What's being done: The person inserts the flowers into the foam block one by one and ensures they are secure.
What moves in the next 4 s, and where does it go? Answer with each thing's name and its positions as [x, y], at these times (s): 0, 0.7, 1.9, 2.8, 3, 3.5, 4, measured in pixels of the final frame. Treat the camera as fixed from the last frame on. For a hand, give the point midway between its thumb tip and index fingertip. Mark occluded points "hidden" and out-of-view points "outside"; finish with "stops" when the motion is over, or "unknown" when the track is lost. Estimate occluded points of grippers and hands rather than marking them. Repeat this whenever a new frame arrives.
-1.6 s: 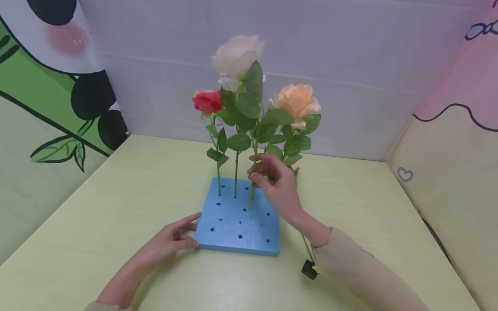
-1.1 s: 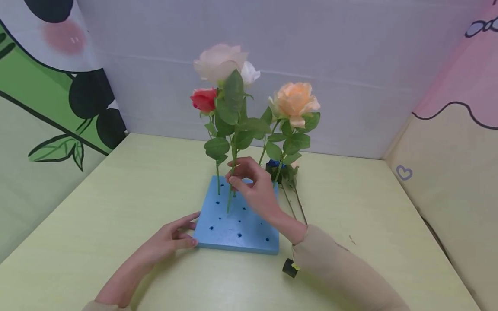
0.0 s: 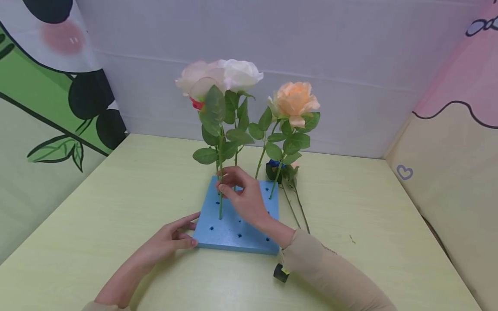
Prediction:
right hand: [212, 180] [209, 185] [208, 187] [208, 188] [208, 188] [213, 187] [231, 186]

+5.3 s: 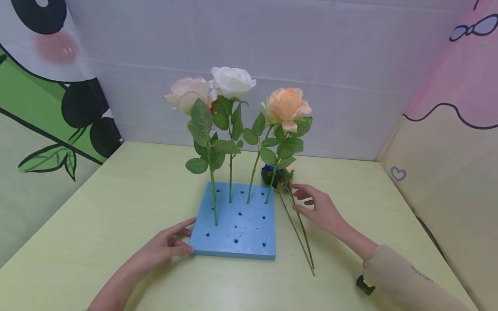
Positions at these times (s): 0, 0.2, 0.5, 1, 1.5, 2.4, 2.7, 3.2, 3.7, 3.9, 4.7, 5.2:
peach rosebud with dark stem: [293, 198] [293, 198] [293, 198] [293, 198] [293, 201] [295, 200] [296, 199] [305, 183] [316, 168] [320, 158] [332, 134] [310, 139]
right hand: [285, 195] [288, 198] [289, 202] [288, 204] [286, 207] [291, 205] [292, 205] [299, 193] [308, 177] [311, 171] [317, 156] [299, 164]

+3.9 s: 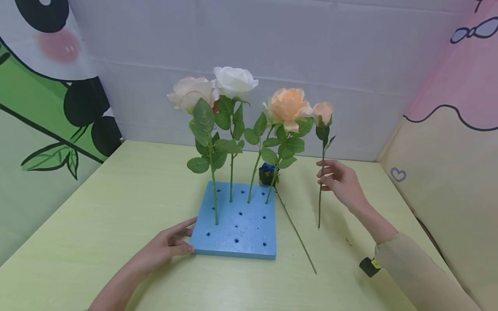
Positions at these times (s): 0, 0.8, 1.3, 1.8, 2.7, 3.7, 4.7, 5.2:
peach rosebud with dark stem: [323, 158] [337, 135] [316, 139] [283, 147] [252, 155] [243, 160] stops
right hand: [312, 171] [318, 157] [300, 164] [272, 171] [239, 179] [231, 183] stops

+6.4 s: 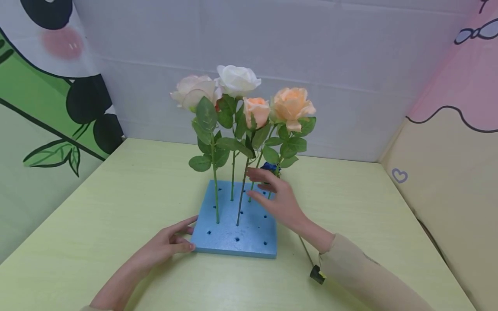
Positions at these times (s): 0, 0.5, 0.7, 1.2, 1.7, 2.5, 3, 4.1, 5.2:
blue rose: [271, 168] [271, 168] [271, 168] [271, 168] [271, 168] [280, 195] [280, 195] [318, 168] [321, 143]
right hand: [242, 182] [264, 189] [271, 189] [279, 196] [278, 204] [276, 210] [279, 207] [309, 176] [303, 168]

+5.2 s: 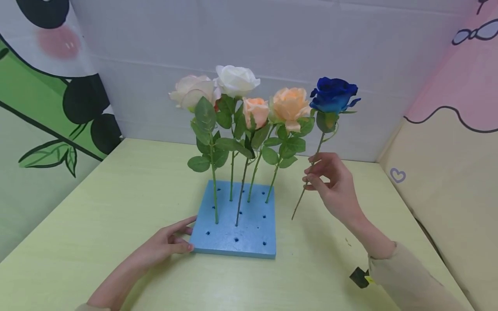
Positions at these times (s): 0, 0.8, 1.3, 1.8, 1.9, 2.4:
blue rose: [321, 143] [282, 153] [277, 156] [272, 158] [272, 158] hidden
right hand: [303, 168] [268, 176] [261, 178] stops

